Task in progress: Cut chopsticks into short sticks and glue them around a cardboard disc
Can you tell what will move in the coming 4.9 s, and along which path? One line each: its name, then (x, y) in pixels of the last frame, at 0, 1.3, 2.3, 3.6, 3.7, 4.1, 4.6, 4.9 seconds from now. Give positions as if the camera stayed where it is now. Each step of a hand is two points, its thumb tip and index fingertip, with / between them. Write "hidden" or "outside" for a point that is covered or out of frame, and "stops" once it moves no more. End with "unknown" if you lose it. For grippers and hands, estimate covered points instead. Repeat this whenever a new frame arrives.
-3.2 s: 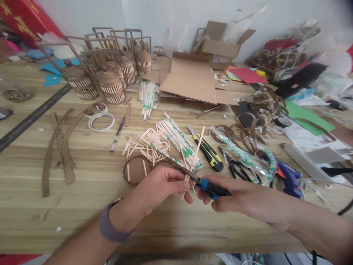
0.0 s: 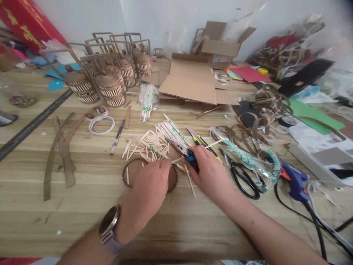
blue and black pliers: (188, 155) (186, 175) (198, 174) (199, 184) stops
wooden chopstick: (197, 151) (188, 166) (178, 155) (189, 172) stops
short wooden stick: hidden hidden (171, 171) (179, 185) stops
left hand: (161, 169)/(169, 168) (185, 180)/(180, 189) (184, 165)/(182, 174) (193, 180)/(190, 192) (193, 180)/(190, 192) (193, 180)/(189, 192) (192, 176)/(187, 190) (192, 176)/(188, 191)
right hand: (185, 158)/(185, 154) (190, 179)/(173, 166) (185, 187)/(185, 178) (199, 202)/(194, 198) (199, 202)/(194, 198) (195, 197)/(194, 199) (197, 202)/(194, 198) (196, 203)/(194, 197)

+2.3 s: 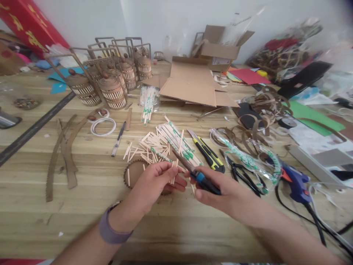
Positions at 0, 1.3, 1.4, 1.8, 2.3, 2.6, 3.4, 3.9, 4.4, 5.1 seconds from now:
blue and black pliers: (198, 175) (200, 185) (199, 185) (199, 186) (198, 185) (198, 186) (196, 156) (187, 159) (204, 154) (188, 173)
wooden chopstick: (178, 156) (190, 173) (190, 173) (190, 173) (189, 173) (189, 174) (180, 160) (183, 170) (184, 170) (181, 173)
short wooden stick: (172, 172) (180, 186) (180, 186) (180, 186) (179, 185) (179, 184) hidden hidden (171, 166) (173, 172)
left hand: (185, 167)/(183, 176) (194, 181)/(191, 193) (194, 181)/(191, 193) (193, 181)/(189, 194) (192, 178)/(188, 191) (192, 178)/(188, 192) (173, 167)/(171, 180) (169, 174)/(171, 178) (178, 165)/(176, 177) (189, 175)/(182, 186)
right hand: (186, 189)/(185, 179) (199, 204)/(195, 200) (199, 203)/(194, 199) (196, 199)/(195, 201) (197, 203)/(194, 199) (197, 204)/(195, 198) (192, 161)/(190, 154) (185, 164)/(187, 163) (191, 163)/(194, 164) (185, 180)/(176, 155)

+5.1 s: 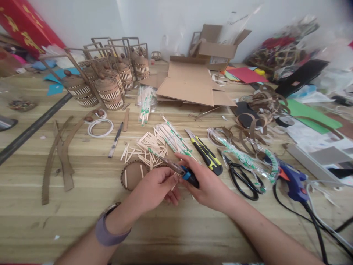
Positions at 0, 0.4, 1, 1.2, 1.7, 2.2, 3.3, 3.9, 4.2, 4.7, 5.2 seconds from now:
blue and black pliers: (185, 174) (193, 169) (180, 172) (182, 172) (212, 188) (197, 186) (194, 187) (211, 166) (200, 176) (192, 179) (189, 177)
wooden chopstick: (178, 174) (182, 165) (181, 167) (181, 167) (180, 169) (181, 178) (183, 178) (177, 163) (173, 164) (177, 173) (177, 173)
short wooden stick: (170, 172) (170, 176) (172, 177) (172, 177) (174, 178) (176, 186) (175, 186) (169, 171) hidden hidden hidden
left hand: (186, 176)/(180, 187) (184, 171)/(181, 181) (184, 174)/(182, 178) (184, 172)/(183, 178) (188, 176)/(186, 180) (191, 182)/(189, 193) (191, 181)/(187, 196) (177, 171)/(176, 183) (171, 169)/(169, 182) (173, 177)/(173, 188) (174, 177)/(174, 183)
right hand: (182, 181)/(174, 156) (180, 178)/(178, 152) (170, 184)/(174, 155) (169, 187)/(175, 156) (207, 197)/(201, 196) (192, 201)/(190, 200) (185, 201)/(188, 207) (202, 174)/(201, 172) (192, 182)/(192, 183) (189, 190)/(189, 192) (187, 189)/(187, 191)

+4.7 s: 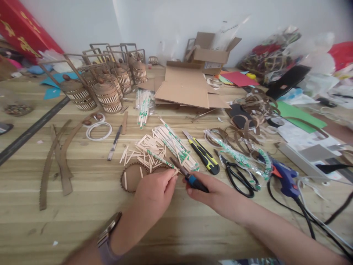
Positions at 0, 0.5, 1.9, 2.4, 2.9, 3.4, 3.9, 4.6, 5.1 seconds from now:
blue and black pliers: (190, 179) (188, 177) (181, 165) (191, 160) (185, 166) (187, 166) (184, 166) (197, 159) (192, 164)
wooden chopstick: (186, 177) (186, 177) (186, 177) (186, 177) (186, 177) (186, 177) (186, 177) (190, 154) (184, 156)
short wooden stick: hidden hidden hidden (171, 172) (170, 174) (169, 173) (172, 174) (176, 174) (180, 184)
left hand: (173, 177)/(173, 188) (173, 177)/(174, 183) (166, 179)/(169, 182) (178, 174)/(177, 186) (183, 175)/(181, 181) (183, 169)/(179, 177) (155, 151)/(157, 143) (179, 172)/(180, 177) (187, 177)/(187, 190)
right hand: (188, 189)/(188, 191) (186, 188)/(186, 190) (182, 169)/(184, 169) (184, 165)/(187, 168) (180, 175)/(179, 167) (180, 172)/(178, 165) (184, 175)/(185, 166) (187, 164)/(184, 154) (179, 173)/(181, 164)

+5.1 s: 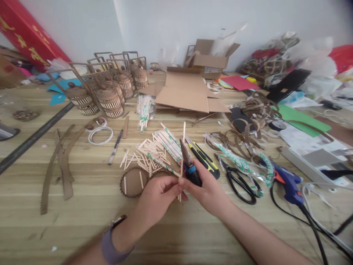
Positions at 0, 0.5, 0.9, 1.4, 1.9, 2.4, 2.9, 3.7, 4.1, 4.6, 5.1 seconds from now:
blue and black pliers: (190, 169) (185, 182) (188, 181) (320, 193) (324, 202) (300, 200) (220, 186) (207, 188) (205, 199) (200, 197) (199, 199)
wooden chopstick: (183, 161) (171, 156) (166, 156) (164, 156) (163, 154) (163, 155) (169, 157) (174, 160) (189, 173) (190, 176) (192, 178)
short wooden stick: (179, 189) (177, 187) (175, 186) (172, 184) (171, 183) (171, 185) (175, 185) (174, 187) (182, 200) (181, 202) (181, 204)
left hand: (186, 182)/(185, 196) (182, 177)/(180, 186) (177, 174)/(176, 181) (178, 175)/(175, 179) (175, 176)/(172, 177) (175, 178)/(173, 180) (180, 177)/(178, 182) (182, 180)/(183, 186) (191, 196)/(187, 212) (190, 198)/(194, 209) (191, 199)/(196, 211)
right hand: (178, 178)/(180, 168) (171, 193)/(174, 169) (177, 190)/(179, 169) (304, 193)/(301, 187) (312, 204)/(307, 195) (299, 207)/(296, 201) (211, 190)/(212, 179) (198, 201)/(196, 198) (212, 220)/(204, 217) (209, 219)/(200, 216) (209, 220)/(201, 217)

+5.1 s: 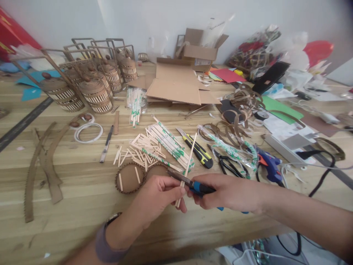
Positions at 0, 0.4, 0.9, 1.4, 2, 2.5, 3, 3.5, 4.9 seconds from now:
blue and black pliers: (196, 187) (195, 188) (194, 184) (194, 185) (201, 161) (178, 160) (176, 162) (185, 167) (188, 170)
wooden chopstick: (188, 169) (187, 169) (186, 165) (185, 167) (169, 142) (187, 152) (191, 154) (186, 159) (166, 154)
short wooden stick: (179, 194) (179, 194) (178, 190) (177, 189) (161, 167) hidden hidden hidden (163, 169)
left hand: (189, 188)/(193, 199) (189, 189)/(191, 205) (185, 185)/(186, 202) (184, 182)/(181, 202) (164, 162)/(165, 176) (157, 174)/(163, 175) (162, 175)/(164, 180) (172, 163)/(171, 173) (174, 163)/(174, 170)
right hand: (206, 205)/(198, 204) (206, 206)/(195, 200) (198, 202)/(191, 201) (200, 204)/(193, 199) (194, 166)/(195, 167) (174, 162)/(176, 160) (175, 165)/(179, 163) (181, 171)/(174, 162) (175, 182)/(174, 166)

